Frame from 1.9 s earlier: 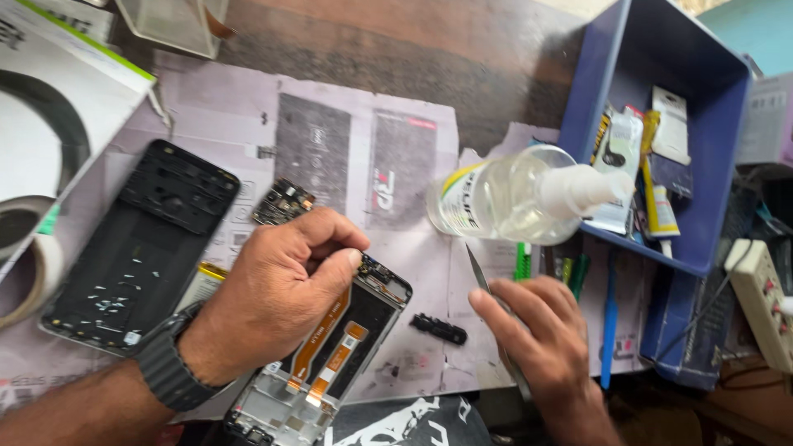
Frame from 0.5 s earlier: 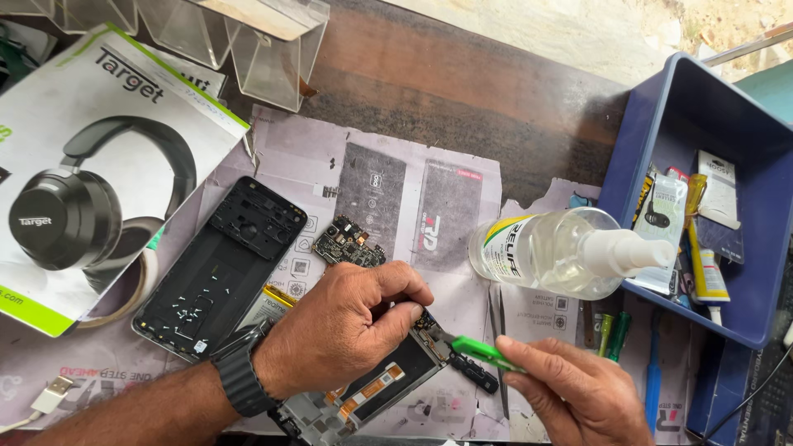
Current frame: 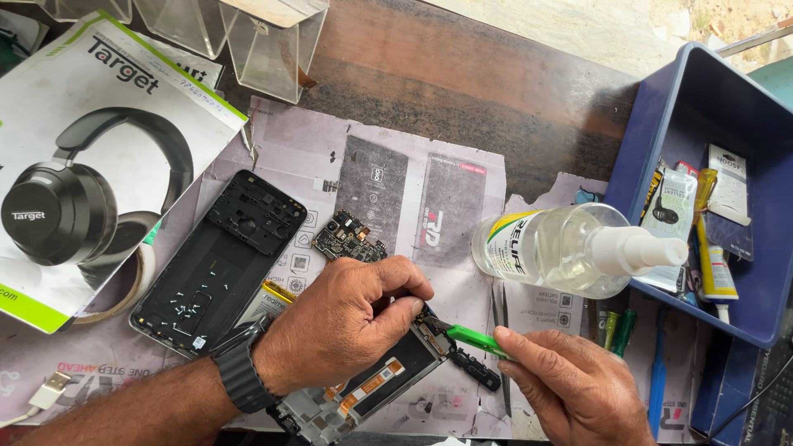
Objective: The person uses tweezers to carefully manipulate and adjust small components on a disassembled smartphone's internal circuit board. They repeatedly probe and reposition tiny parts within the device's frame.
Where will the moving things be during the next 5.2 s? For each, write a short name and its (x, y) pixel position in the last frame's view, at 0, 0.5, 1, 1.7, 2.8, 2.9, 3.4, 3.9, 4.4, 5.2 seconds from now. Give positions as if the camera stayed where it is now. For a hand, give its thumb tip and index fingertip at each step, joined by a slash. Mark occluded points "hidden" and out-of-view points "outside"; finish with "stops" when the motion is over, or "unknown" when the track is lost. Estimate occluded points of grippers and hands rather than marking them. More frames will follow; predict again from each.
green utility knife: (483, 343) (495, 350) (549, 329) (560, 335) stops
smartphone frame with orange flex cables: (369, 379) (366, 378) (374, 379) (391, 366) (387, 364) stops
left hand: (413, 306)/(426, 305) (416, 306)/(425, 306) (396, 321)/(431, 299) (415, 318)/(416, 309) (408, 308)/(407, 307) (418, 309)/(413, 303) (418, 309)/(413, 300) (411, 299)/(411, 301) (413, 304)/(414, 314) (411, 306)/(415, 311)
right hand: (503, 371)/(499, 329) (509, 367)/(501, 333) (545, 341)/(561, 320) (442, 334)/(461, 305) (415, 343)/(419, 322) (416, 341)/(417, 318) (435, 321)/(450, 299) (438, 322)/(457, 293) (439, 323)/(458, 302) (448, 318)/(457, 301)

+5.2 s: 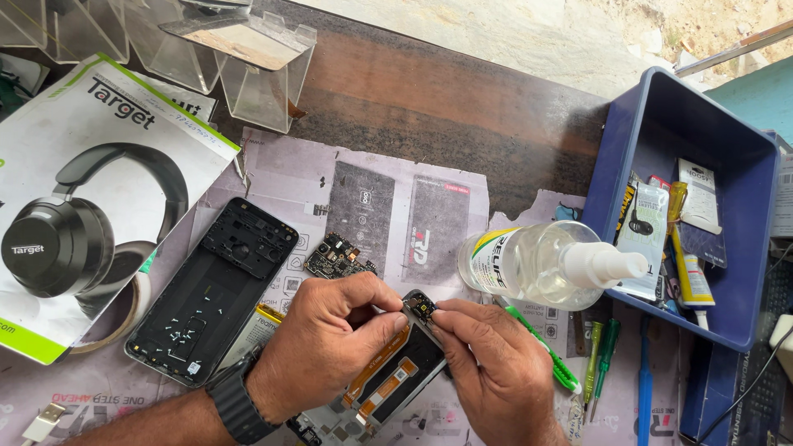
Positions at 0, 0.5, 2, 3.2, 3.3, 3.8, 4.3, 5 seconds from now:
smartphone frame with orange flex cables: (379, 375) (383, 375) (391, 376) (391, 377) (391, 377) (393, 377) (393, 376) (396, 370)
left hand: (401, 321)/(405, 326) (403, 322)/(404, 327) (408, 328)/(407, 327) (409, 329)/(403, 319) (410, 328)/(404, 318) (408, 338)/(406, 328) (406, 334)/(413, 332) (405, 326)/(410, 329)
right hand: (437, 332)/(445, 315) (445, 335)/(452, 315) (439, 332)/(444, 317) (433, 349)/(420, 314) (433, 348)/(420, 315) (433, 341)/(426, 316) (433, 340)/(427, 317) (440, 337)/(432, 312)

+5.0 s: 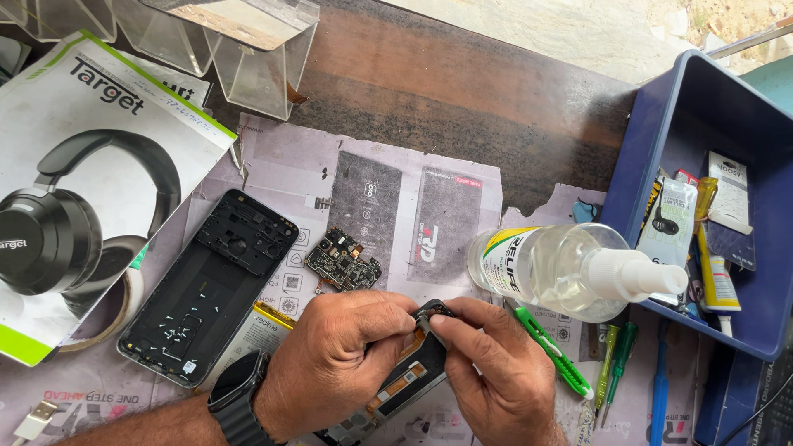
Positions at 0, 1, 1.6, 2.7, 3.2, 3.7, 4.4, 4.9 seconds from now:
metal tweezers: hidden (504, 359) (514, 387) (527, 380) (525, 373) (529, 373) stops
left hand: (410, 334)/(415, 337) (405, 329)/(406, 314) (408, 325)/(412, 320) (404, 324)/(409, 321) (405, 325)/(408, 324) (405, 326)/(407, 321) (407, 322)/(408, 320) (410, 324)/(418, 279)
right hand: (447, 342)/(439, 318) (542, 364)/(561, 336) (526, 394)/(526, 381) (474, 362)/(495, 342) (469, 356)/(495, 340) (473, 350)/(496, 339) stops

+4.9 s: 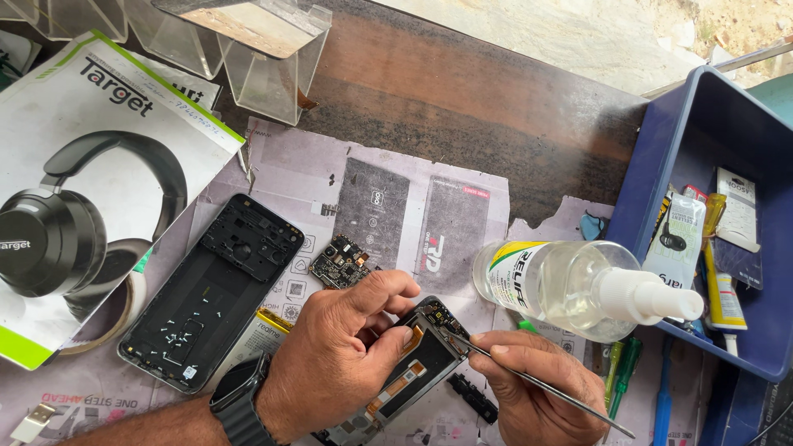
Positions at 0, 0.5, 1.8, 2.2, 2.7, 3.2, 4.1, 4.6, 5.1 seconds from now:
metal tweezers: (533, 380) (536, 383) (530, 378) (527, 375) (527, 376) (599, 400) (463, 344) (471, 347) (489, 344)
smartphone frame with orange flex cables: (395, 379) (398, 378) (407, 373) (406, 372) (406, 371) (409, 370) (408, 378) stops
left hand: (412, 332)/(421, 288) (409, 332)/(425, 308) (417, 336)/(431, 319) (411, 338)/(428, 323) (407, 339)/(427, 327) (405, 339)/(424, 326) (406, 345)/(425, 332) (405, 344)/(426, 336) (404, 351)/(425, 338)
right hand: (476, 356)/(500, 346) (475, 357)/(498, 346) (470, 354)/(494, 341) (469, 355)/(492, 341) (468, 354)/(490, 340) (510, 363)/(527, 349) (445, 340)/(457, 318) (446, 341)/(462, 321) (450, 340)/(463, 324)

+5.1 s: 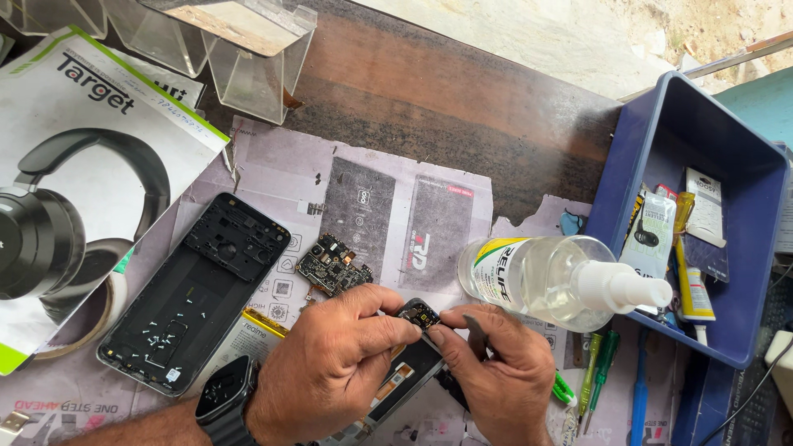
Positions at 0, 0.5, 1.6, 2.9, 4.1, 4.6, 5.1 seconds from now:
metal tweezers: (476, 337) (487, 324) (490, 326) (444, 406) (478, 317) (474, 313) (473, 313)
left hand: (393, 345)/(413, 332) (387, 348)/(413, 335) (389, 351)/(414, 337) (389, 423)/(408, 412) (394, 346)/(420, 331) (392, 347)/(423, 331) (399, 339)/(406, 283)
right hand: (437, 334)/(450, 318) (445, 335)/(447, 316) (443, 334)/(449, 316) (414, 386)/(418, 377) (440, 328)/(437, 314) (435, 327)/(434, 315) (430, 328)/(431, 313)

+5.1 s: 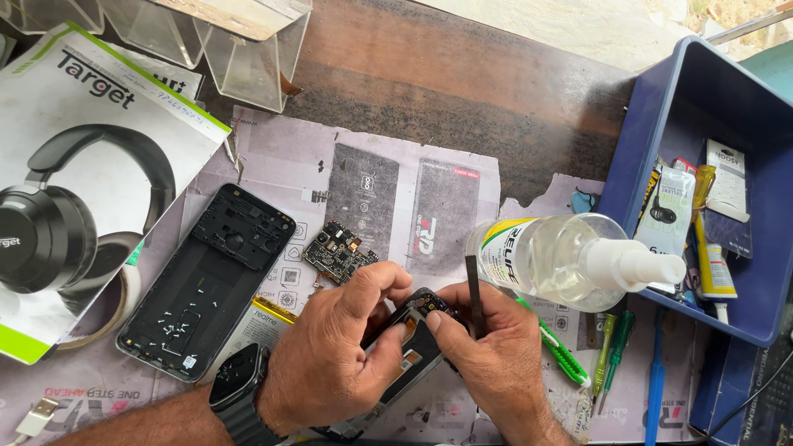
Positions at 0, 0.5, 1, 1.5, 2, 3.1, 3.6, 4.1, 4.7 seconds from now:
metal tweezers: (477, 304) (474, 305) (471, 308) (466, 305) (466, 311) (501, 389) (496, 399) (497, 399) (501, 393)
smartphone frame with orange flex cables: (403, 367) (384, 372) (380, 375) (378, 377) (377, 384) (372, 385) (373, 384) stops
left hand: (401, 331)/(406, 276) (396, 304)/(398, 258) (402, 309)/(401, 259) (405, 315)/(404, 256) (405, 320)/(403, 260) (404, 316)/(407, 278) (403, 316)/(406, 279) (402, 317)/(409, 287) (401, 327)/(406, 323)
right hand: (434, 319)/(436, 304) (432, 323)/(434, 308) (430, 329)/(432, 309) (427, 323)/(428, 313) (425, 322)/(427, 313) (449, 368)/(467, 349) (444, 363)/(463, 355) (447, 362)/(463, 355) (450, 356)/(468, 345)

